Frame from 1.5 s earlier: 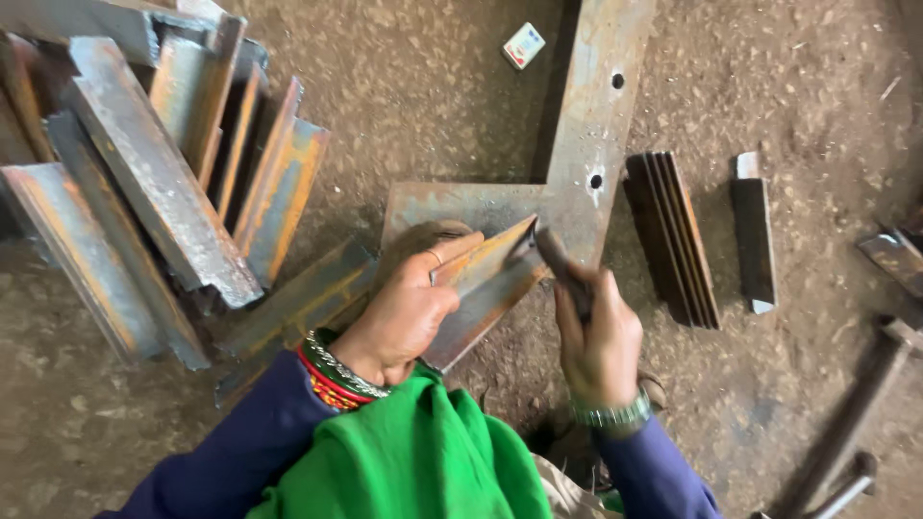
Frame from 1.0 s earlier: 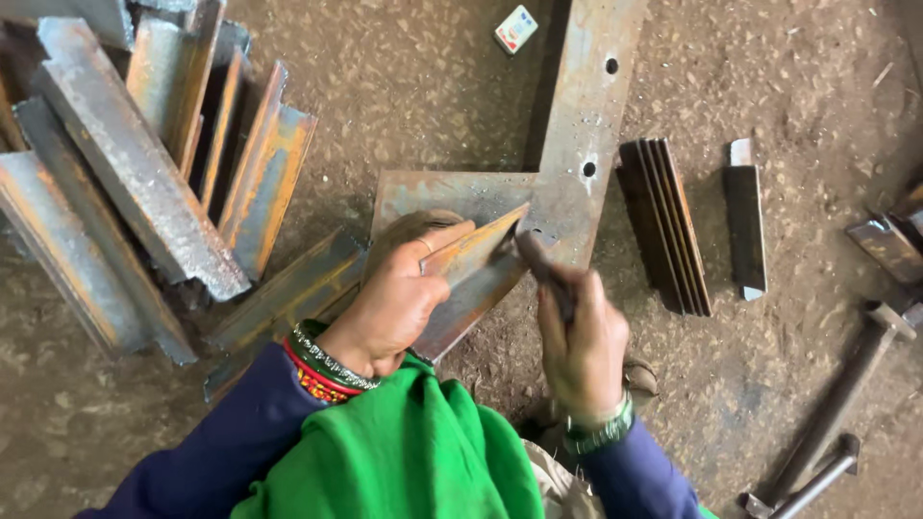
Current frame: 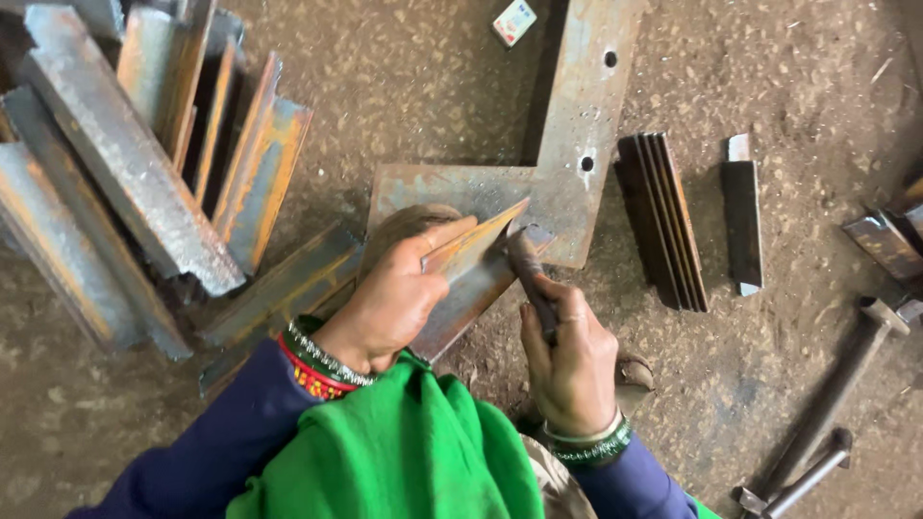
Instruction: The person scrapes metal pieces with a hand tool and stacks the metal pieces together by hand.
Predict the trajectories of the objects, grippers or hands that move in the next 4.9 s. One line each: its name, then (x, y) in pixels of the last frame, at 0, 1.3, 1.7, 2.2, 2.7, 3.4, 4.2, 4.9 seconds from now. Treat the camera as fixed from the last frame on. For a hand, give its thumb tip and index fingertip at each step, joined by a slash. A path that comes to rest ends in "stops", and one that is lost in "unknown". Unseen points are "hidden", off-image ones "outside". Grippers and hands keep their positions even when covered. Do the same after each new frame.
notched steel angle piece: (470, 274) (481, 270) (474, 274) (470, 281) (481, 276) (499, 278) (519, 283) (518, 279)
drill bit scraping tool: (532, 277) (560, 256) (549, 277) (545, 250) (572, 231) (614, 221) (639, 234) (610, 219)
left hand: (442, 290)/(482, 227) (448, 287)/(478, 232) (449, 286)/(481, 227) (443, 294)/(478, 232) (450, 292)/(490, 229) (475, 277)/(514, 214) (500, 283)/(547, 211) (501, 275)/(541, 202)
right hand: (537, 302)/(551, 276) (556, 273)/(567, 260) (556, 292)/(567, 270) (544, 263)/(558, 248) (575, 243)/(585, 230) (629, 209)/(664, 202) (645, 227)/(687, 214) (615, 221)/(645, 196)

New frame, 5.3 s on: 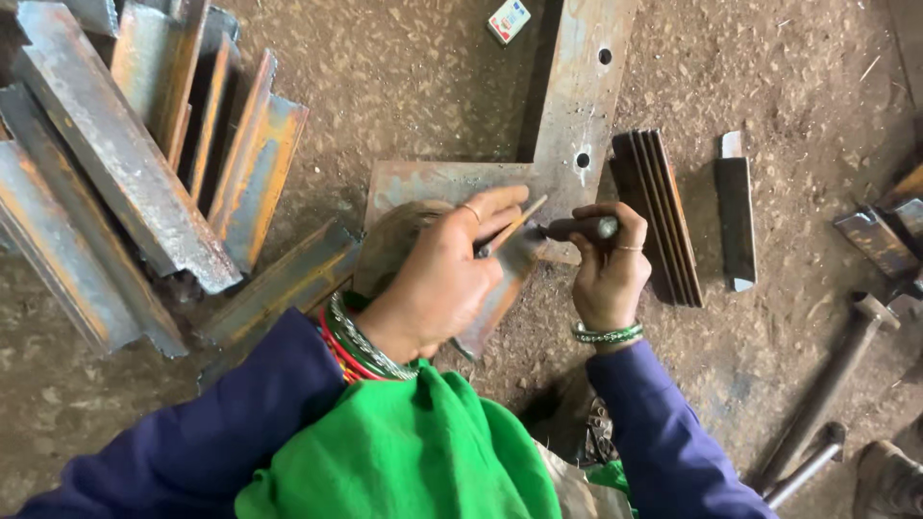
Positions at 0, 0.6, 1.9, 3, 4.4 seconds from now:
notched steel angle piece: (508, 271) (502, 275) (491, 256) stops
drill bit scraping tool: (574, 229) (586, 228) (669, 237) (571, 216) (572, 214)
left hand: (489, 273)/(524, 200) (498, 287)/(537, 214) (463, 265)/(500, 210) (490, 261)/(515, 216) (468, 269)/(506, 214)
right hand: (590, 229)/(614, 205) (595, 228)/(621, 205) (680, 268)/(694, 238) (580, 222)/(587, 205) (577, 230)/(592, 210)

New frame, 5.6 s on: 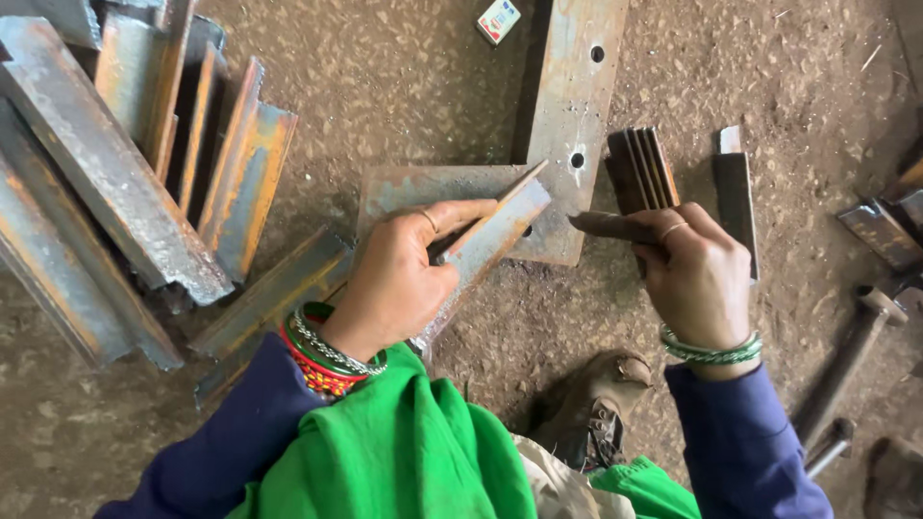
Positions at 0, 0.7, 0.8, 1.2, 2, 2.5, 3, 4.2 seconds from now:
notched steel angle piece: (475, 251) (481, 259) (488, 253) (476, 263) (443, 215) (459, 236) (490, 238) (450, 230)
drill bit scraping tool: (617, 228) (580, 208) (577, 220) (572, 217) (585, 271) (610, 290) (719, 263) (632, 163)
left hand: (450, 258)/(491, 208) (481, 264)/(503, 222) (465, 269)/(500, 221) (451, 272)/(491, 219) (397, 245)/(406, 186) (414, 254)/(427, 215) (433, 259)/(460, 238) (408, 263)/(440, 281)
right hand: (638, 242)/(637, 220) (585, 232)/(581, 214) (577, 253)/(578, 232) (588, 241)/(585, 224) (606, 301)/(600, 294) (613, 306)/(626, 291) (553, 253)/(575, 240) (564, 211)/(565, 193)

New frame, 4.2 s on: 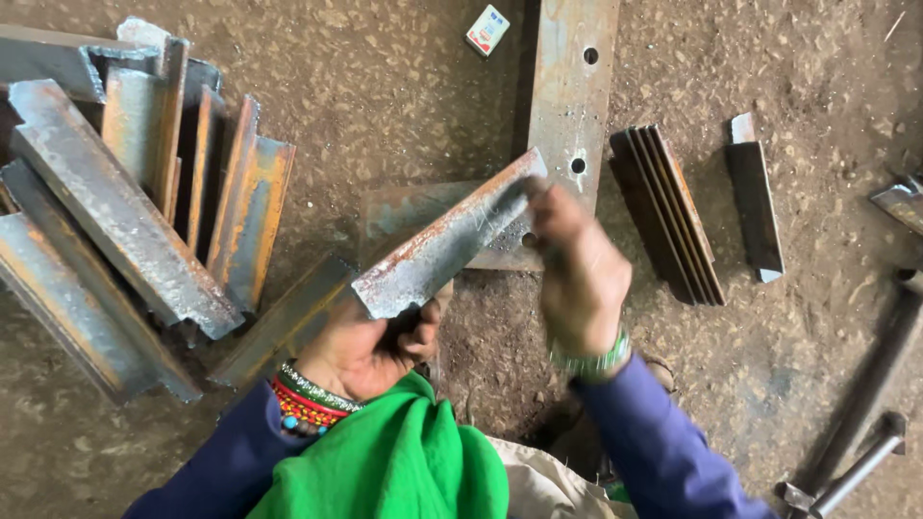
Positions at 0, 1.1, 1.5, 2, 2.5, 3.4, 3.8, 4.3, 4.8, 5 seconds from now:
notched steel angle piece: (447, 242) (446, 239) (461, 245) (497, 279) (510, 298) (799, 215) (741, 190) (746, 208) (780, 220) (785, 241)
drill bit scraping tool: (538, 195) (577, 184) (566, 290) (516, 330) stops
left hand: (408, 278)/(441, 293) (395, 276)/(420, 290) (414, 277)/(434, 285) (459, 316)/(487, 308) (471, 344)/(485, 342) (505, 325)/(527, 271) (486, 322)/(511, 275) (452, 322)/(473, 276) (399, 314)/(424, 271) (407, 310)/(436, 269)
right hand: (554, 218)/(551, 200) (571, 194)/(589, 181) (570, 325)/(590, 315) (575, 327)/(579, 310) (531, 280)/(529, 295) (790, 241)/(801, 235) (736, 261)/(744, 245) (793, 241)/(793, 232) (799, 247)/(809, 240) (807, 274)/(820, 266)

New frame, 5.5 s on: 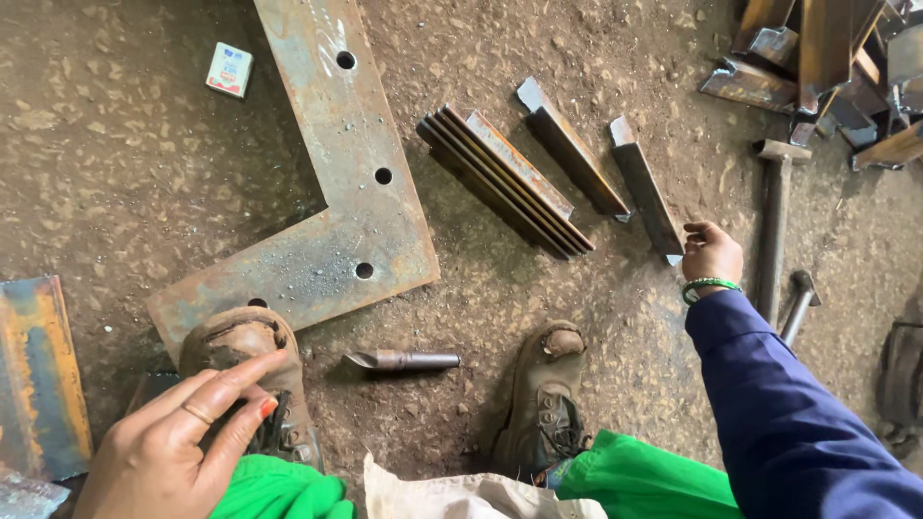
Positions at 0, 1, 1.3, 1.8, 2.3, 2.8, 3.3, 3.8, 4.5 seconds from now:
notched steel angle piece: (646, 195) (705, 201) (690, 291) (696, 285) (700, 290) (591, 141) (579, 140) (595, 126) (691, 241)
left hand: (261, 412)/(276, 357) (272, 422)/(280, 371) (288, 411)/(296, 361) (283, 413)/(295, 361) (277, 417)/(292, 365) (273, 409)/(286, 354) (260, 415)/(272, 358) (259, 412)/(268, 362) (276, 401)/(288, 348)
right hand: (692, 240)/(687, 228) (733, 221)/(739, 226) (736, 301)/(728, 288) (672, 300)/(693, 295) (694, 295)/(711, 290) (620, 168)/(620, 155) (610, 174)/(610, 162) (638, 141)/(627, 121) (729, 230)/(715, 224)

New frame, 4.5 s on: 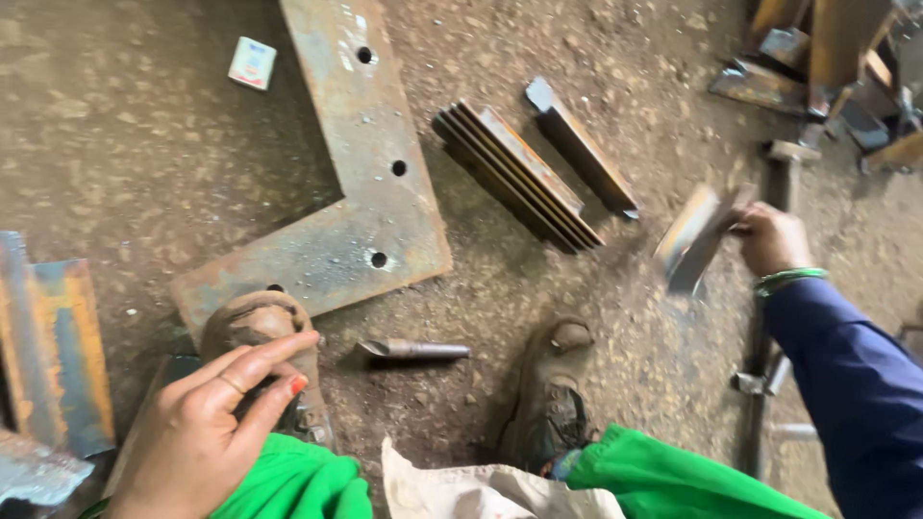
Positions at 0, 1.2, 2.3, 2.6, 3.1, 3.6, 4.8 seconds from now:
notched steel angle piece: (699, 239) (684, 213) (585, 140) (600, 133) (530, 148) (534, 147) (607, 122)
dark notched steel angle piece: (583, 150) (583, 150) (572, 141) (586, 135) (518, 150) (523, 149) (596, 126)
left hand: (300, 380)/(312, 329) (283, 405)/(292, 353) (278, 402)/(288, 356) stops
right hand: (737, 229)/(724, 223) (678, 231)/(695, 224) (598, 176)/(612, 150) (610, 165)/(626, 142) (561, 166)/(555, 145) (560, 169)/(561, 152) (632, 143)/(635, 129)

